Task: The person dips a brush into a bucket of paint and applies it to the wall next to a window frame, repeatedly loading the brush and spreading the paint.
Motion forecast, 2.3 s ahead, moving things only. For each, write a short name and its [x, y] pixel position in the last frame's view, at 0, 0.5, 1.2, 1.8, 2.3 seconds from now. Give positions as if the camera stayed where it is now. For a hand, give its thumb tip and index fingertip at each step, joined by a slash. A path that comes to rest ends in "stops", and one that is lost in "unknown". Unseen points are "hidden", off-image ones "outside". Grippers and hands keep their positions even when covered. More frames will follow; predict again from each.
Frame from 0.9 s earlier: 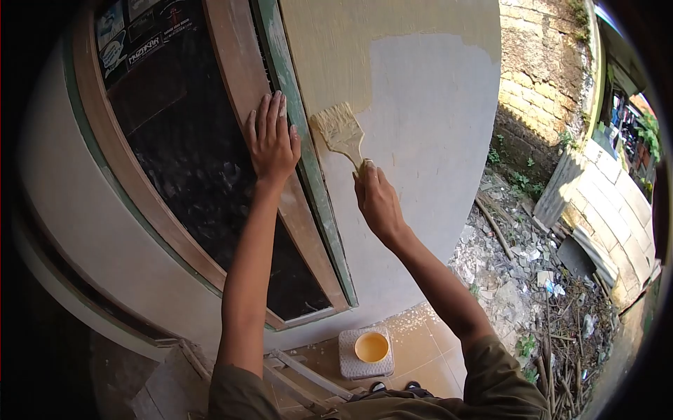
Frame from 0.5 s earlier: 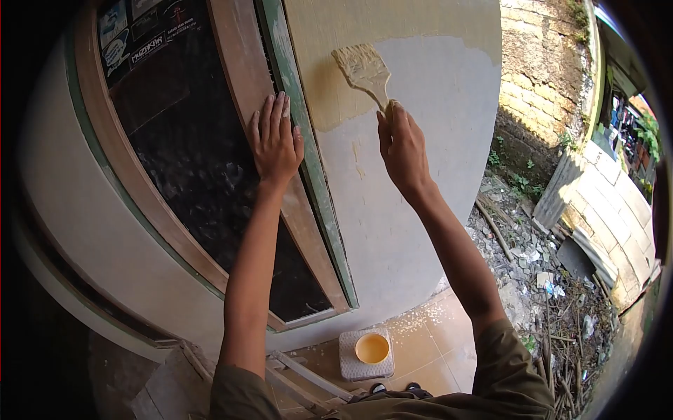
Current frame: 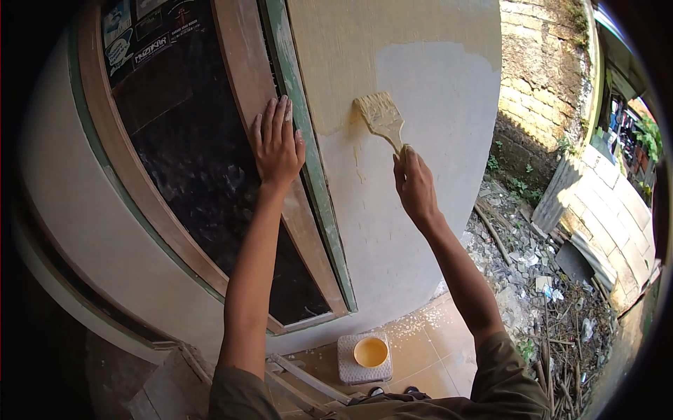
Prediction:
wide paintbrush: [387, 125] [375, 83] [363, 136] [391, 262] [398, 333]
left hand: [296, 130]/[289, 103] [298, 129]/[289, 103] [298, 129]/[289, 102] [298, 147]/[292, 122] [348, 340]/[348, 337]
right hand: [396, 158]/[404, 153] [384, 119]/[394, 115] [373, 176]/[381, 164] [398, 281]/[400, 279] [403, 341]/[405, 345]

